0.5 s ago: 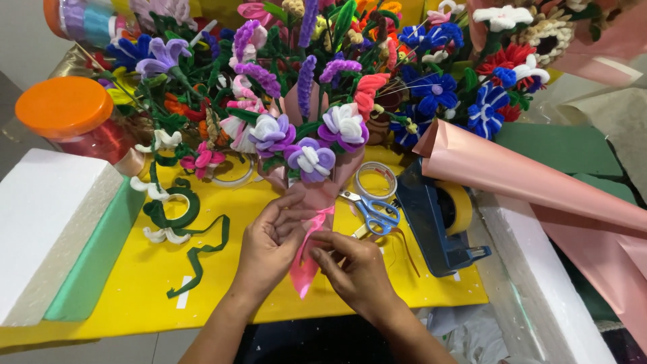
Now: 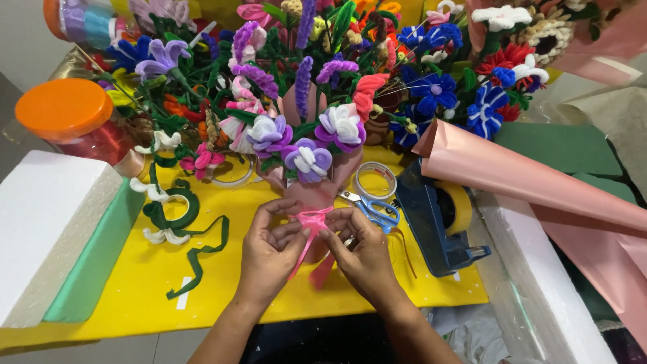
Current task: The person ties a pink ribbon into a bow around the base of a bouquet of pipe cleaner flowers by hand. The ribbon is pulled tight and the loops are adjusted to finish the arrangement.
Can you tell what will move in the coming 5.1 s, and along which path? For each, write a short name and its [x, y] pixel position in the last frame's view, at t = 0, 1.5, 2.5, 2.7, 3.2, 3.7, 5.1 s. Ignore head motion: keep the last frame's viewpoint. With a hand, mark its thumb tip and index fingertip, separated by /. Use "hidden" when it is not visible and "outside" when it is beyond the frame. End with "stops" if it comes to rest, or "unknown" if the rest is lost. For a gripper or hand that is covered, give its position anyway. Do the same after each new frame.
left hand: [313, 231]/[295, 205] [316, 227]/[301, 207] [321, 238]/[303, 213] [321, 240]/[305, 215] [323, 247]/[311, 209] [320, 236]/[321, 229] [326, 234]/[316, 213]
right hand: [320, 232]/[325, 222] [323, 228]/[318, 222] [327, 226]/[320, 230] [325, 231]/[320, 230] [317, 233]/[312, 225] [323, 232]/[317, 229] [326, 219]/[322, 216]

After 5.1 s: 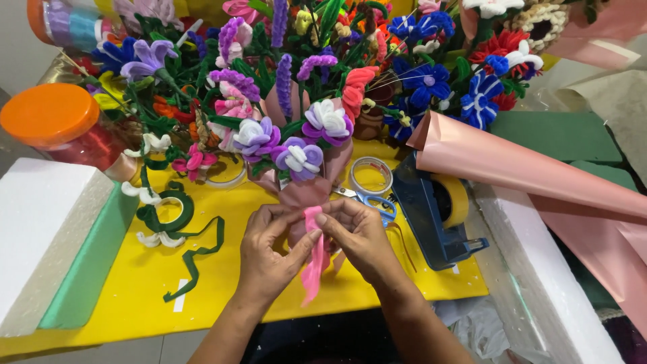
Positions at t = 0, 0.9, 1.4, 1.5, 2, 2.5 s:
left hand: [317, 233]/[307, 213] [305, 219]/[310, 215] [307, 222]/[313, 219] [310, 222]/[315, 221] [307, 218]/[309, 212] [308, 216]/[310, 211]
right hand: [317, 218]/[313, 215] [319, 231]/[331, 210] [340, 209]/[342, 200] [335, 205]/[335, 197] [314, 237]/[314, 233] [314, 239]/[314, 226]

